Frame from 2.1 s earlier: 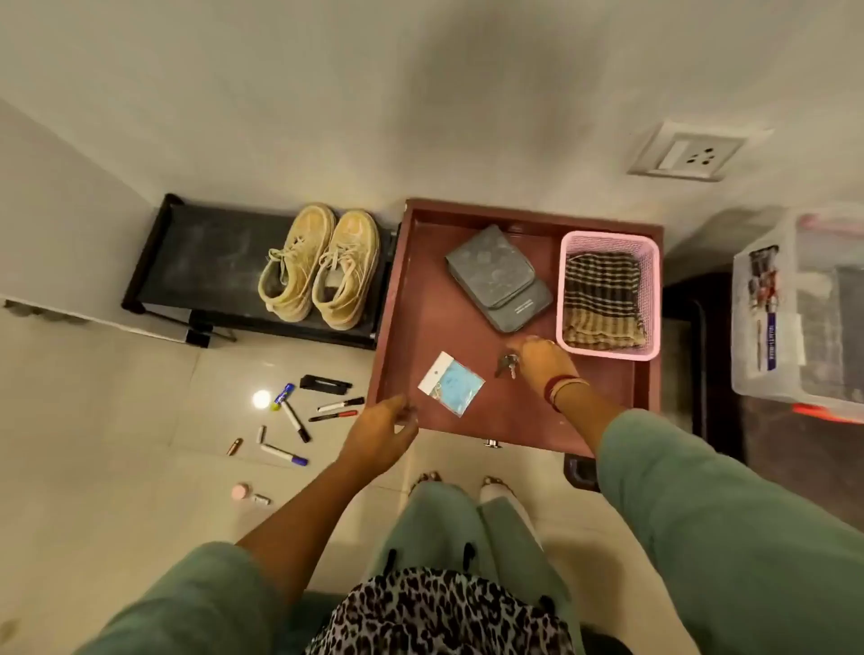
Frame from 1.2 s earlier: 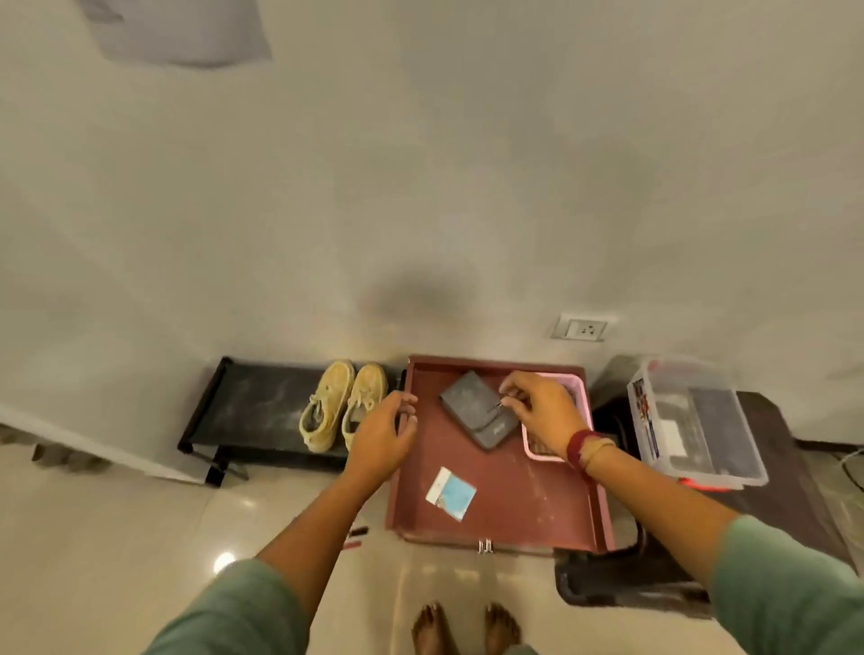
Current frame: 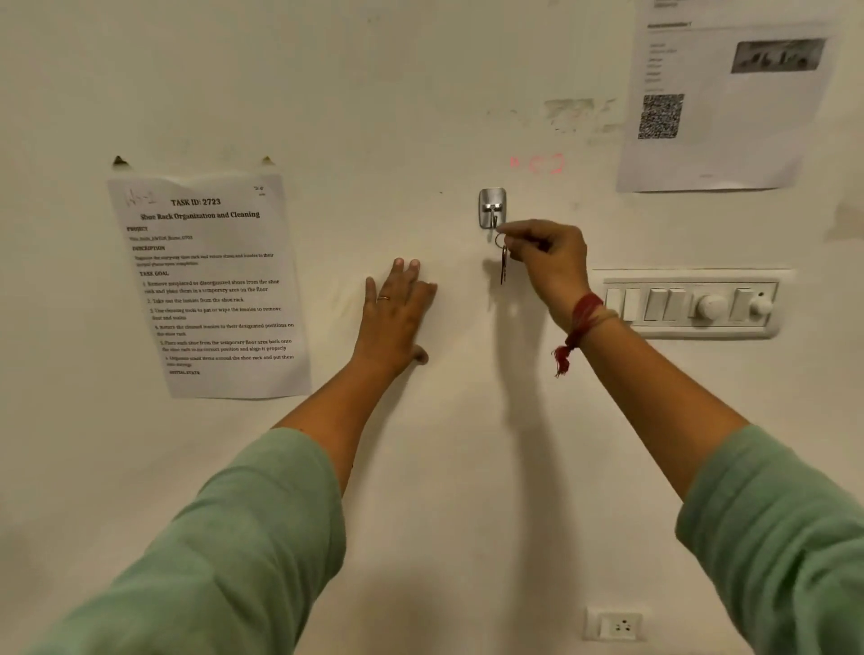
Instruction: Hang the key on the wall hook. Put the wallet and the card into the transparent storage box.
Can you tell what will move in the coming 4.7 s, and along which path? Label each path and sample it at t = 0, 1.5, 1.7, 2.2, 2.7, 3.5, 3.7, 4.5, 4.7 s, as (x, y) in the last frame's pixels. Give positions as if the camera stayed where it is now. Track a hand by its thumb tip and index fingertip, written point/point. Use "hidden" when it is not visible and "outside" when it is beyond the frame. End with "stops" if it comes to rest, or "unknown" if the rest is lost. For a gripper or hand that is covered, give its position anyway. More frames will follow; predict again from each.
keys on a ring: (504, 261) (496, 294) hidden hidden hidden hidden hidden hidden hidden
left hand: (427, 354)/(425, 280) (413, 559)/(380, 496) outside outside outside outside outside outside outside
right hand: (512, 245)/(500, 229) (582, 560)/(564, 555) outside outside outside outside outside outside outside

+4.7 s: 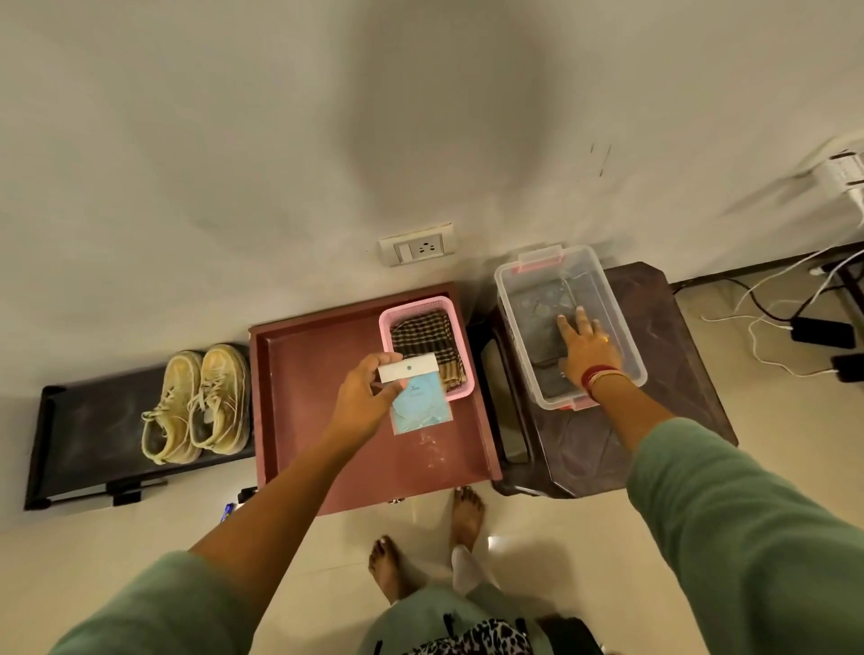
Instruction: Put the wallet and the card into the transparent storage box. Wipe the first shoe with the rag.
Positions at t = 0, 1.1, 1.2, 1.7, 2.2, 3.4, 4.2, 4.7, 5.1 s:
blue and white card packet: (416, 394) (552, 322) (551, 321) (554, 329) (554, 329) hidden hidden hidden hidden
checkered rag: (428, 344) (428, 344) (428, 344) (428, 344) (437, 338) (386, 458) (376, 455) (371, 469) (373, 486)
yellow sneaker: (221, 398) (221, 398) (221, 398) (221, 398) (221, 398) (221, 398) (224, 400) (187, 453) (293, 499)
left hand: (402, 380)/(399, 363) (368, 386)/(368, 376) (370, 388)/(370, 378) (318, 459)/(303, 427) (343, 453)/(330, 431) (241, 493)/(220, 470) (233, 463)/(209, 428) (198, 532)/(150, 482) (303, 570)/(255, 539)
right hand: (560, 356)/(565, 313) (549, 333)/(563, 310) (543, 339)/(556, 311) (429, 388)/(427, 381) (415, 355)/(405, 335) (352, 478)/(349, 453) (346, 458)/(330, 443) (369, 463)/(360, 448) (371, 489)/(363, 476)

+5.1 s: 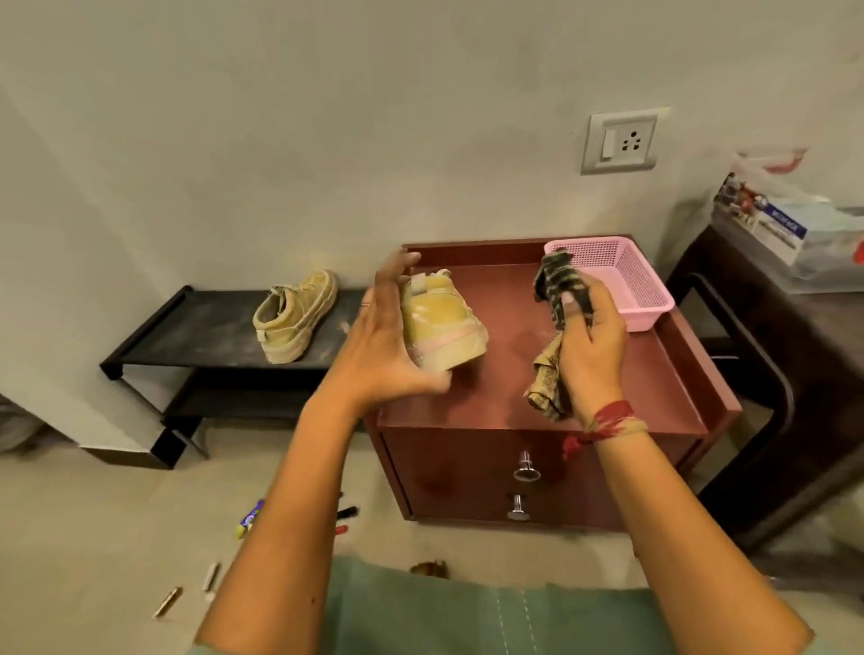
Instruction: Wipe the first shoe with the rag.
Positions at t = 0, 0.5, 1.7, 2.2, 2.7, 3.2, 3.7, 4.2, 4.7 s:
checkered rag: (556, 324) (502, 315) (447, 311) (462, 328) (431, 328) (449, 347) (396, 332) (383, 324) (424, 338)
yellow sneaker: (440, 321) (448, 335) (443, 350) (446, 352) (418, 348) (401, 351) (387, 363) (393, 367) (400, 357)
left hand: (448, 377)/(424, 259) (454, 377)/(418, 286) (458, 384)/(395, 268) (452, 403)/(404, 294) (423, 390)/(376, 296) (390, 390)/(366, 314) (376, 399)/(350, 317) (384, 406)/(355, 316) (391, 407)/(362, 320)
right hand: (568, 296)/(564, 270) (513, 308)/(489, 273) (458, 334)/(423, 315) (483, 324)/(445, 301) (456, 346)/(415, 322) (454, 323)/(437, 299) (407, 360)/(374, 343) (387, 365)/(360, 345) (422, 338)/(412, 305)

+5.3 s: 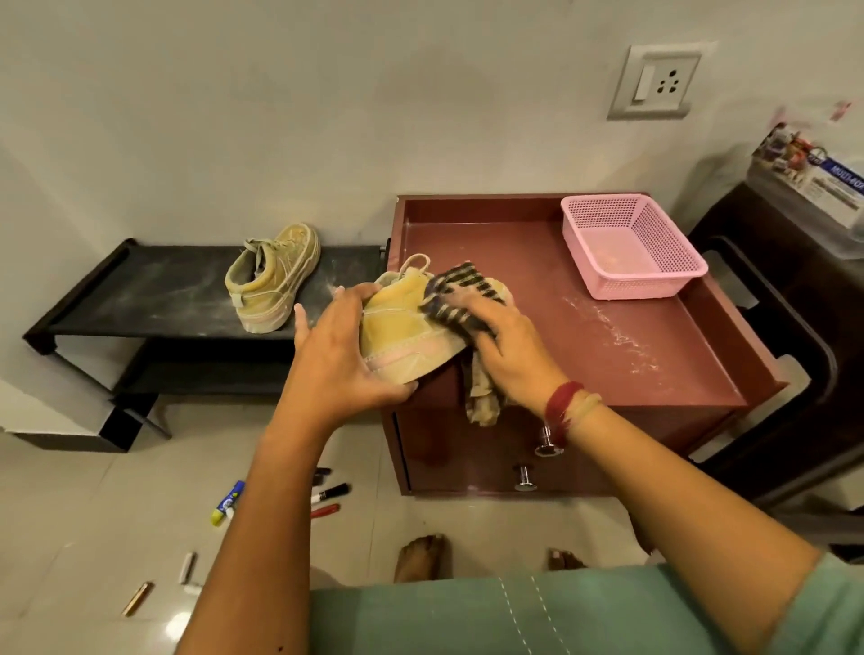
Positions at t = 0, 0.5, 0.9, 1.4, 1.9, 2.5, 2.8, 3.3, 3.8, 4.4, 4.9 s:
checkered rag: (462, 311) (467, 318) (488, 314) (497, 337) (488, 322) (527, 354) (529, 354) (539, 330) (501, 324) (479, 314) (544, 317)
yellow sneaker: (416, 325) (417, 326) (431, 327) (433, 328) (426, 320) (438, 324) (441, 325) (448, 331) (443, 337) (438, 338) (455, 336)
left hand: (417, 384)/(380, 290) (417, 384)/(386, 286) (419, 391)/(411, 288) (419, 385)/(418, 293) (401, 382)/(408, 279) (406, 384)/(411, 282) (413, 384)/(414, 285) (439, 348)/(420, 311) (427, 361)/(409, 329) (438, 360)/(412, 324) (426, 311)/(407, 321)
right hand: (473, 323)/(440, 294) (485, 344)/(449, 321) (483, 300)/(467, 270) (502, 319)/(478, 307) (497, 322)/(459, 291) (548, 329)/(506, 305) (549, 332)/(507, 306) (550, 301)/(523, 269) (513, 305)/(484, 268) (502, 316)/(460, 278) (558, 311)/(519, 278)

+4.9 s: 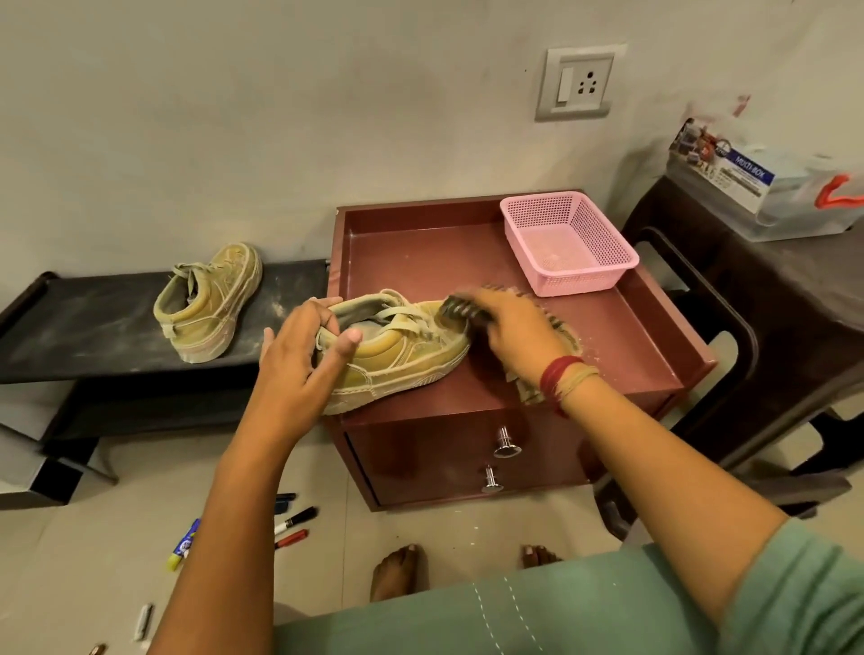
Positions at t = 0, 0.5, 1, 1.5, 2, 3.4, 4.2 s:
checkered rag: (486, 321) (481, 346) (473, 347) (492, 343) (476, 348) (487, 359) (483, 359)
left hand: (357, 329)/(342, 340) (356, 332)/(334, 302) (348, 332)/(327, 313) (348, 328)/(316, 307) (351, 328)/(314, 324) (327, 317)/(307, 309) (335, 330)/(312, 301)
right hand: (498, 314)/(458, 285) (493, 330)/(455, 306) (474, 338)/(434, 317) (486, 320)/(462, 290) (481, 326)/(449, 301) (485, 352)/(454, 311) (490, 335)/(464, 301)

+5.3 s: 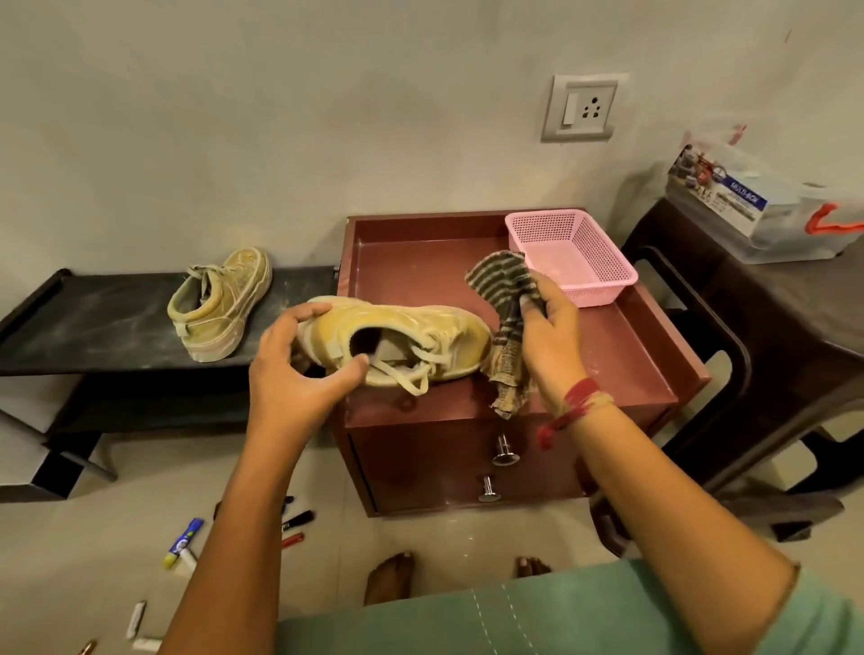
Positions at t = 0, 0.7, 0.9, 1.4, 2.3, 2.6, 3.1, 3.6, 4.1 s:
checkered rag: (506, 317) (495, 338) (456, 330) (466, 356) (436, 361) (470, 369) (424, 353) (447, 355) (446, 349)
yellow sneaker: (397, 342) (437, 304) (410, 302) (402, 319) (369, 323) (382, 333) (381, 340) (393, 339) (392, 343)
left hand: (372, 356)/(337, 306) (467, 343)/(421, 262) (451, 347)/(399, 270) (433, 355)/(368, 293) (394, 345)/(325, 305) (393, 358)/(324, 317) (404, 377)/(351, 304) (415, 372)/(351, 304) (412, 373)/(351, 308)
right hand: (522, 302)/(508, 271) (454, 293)/(443, 274) (431, 335)/(417, 304) (439, 314)/(421, 290) (410, 350)/(398, 321) (448, 290)/(440, 297) (391, 354)/(381, 321) (420, 325)/(420, 298) (414, 311)/(415, 293)

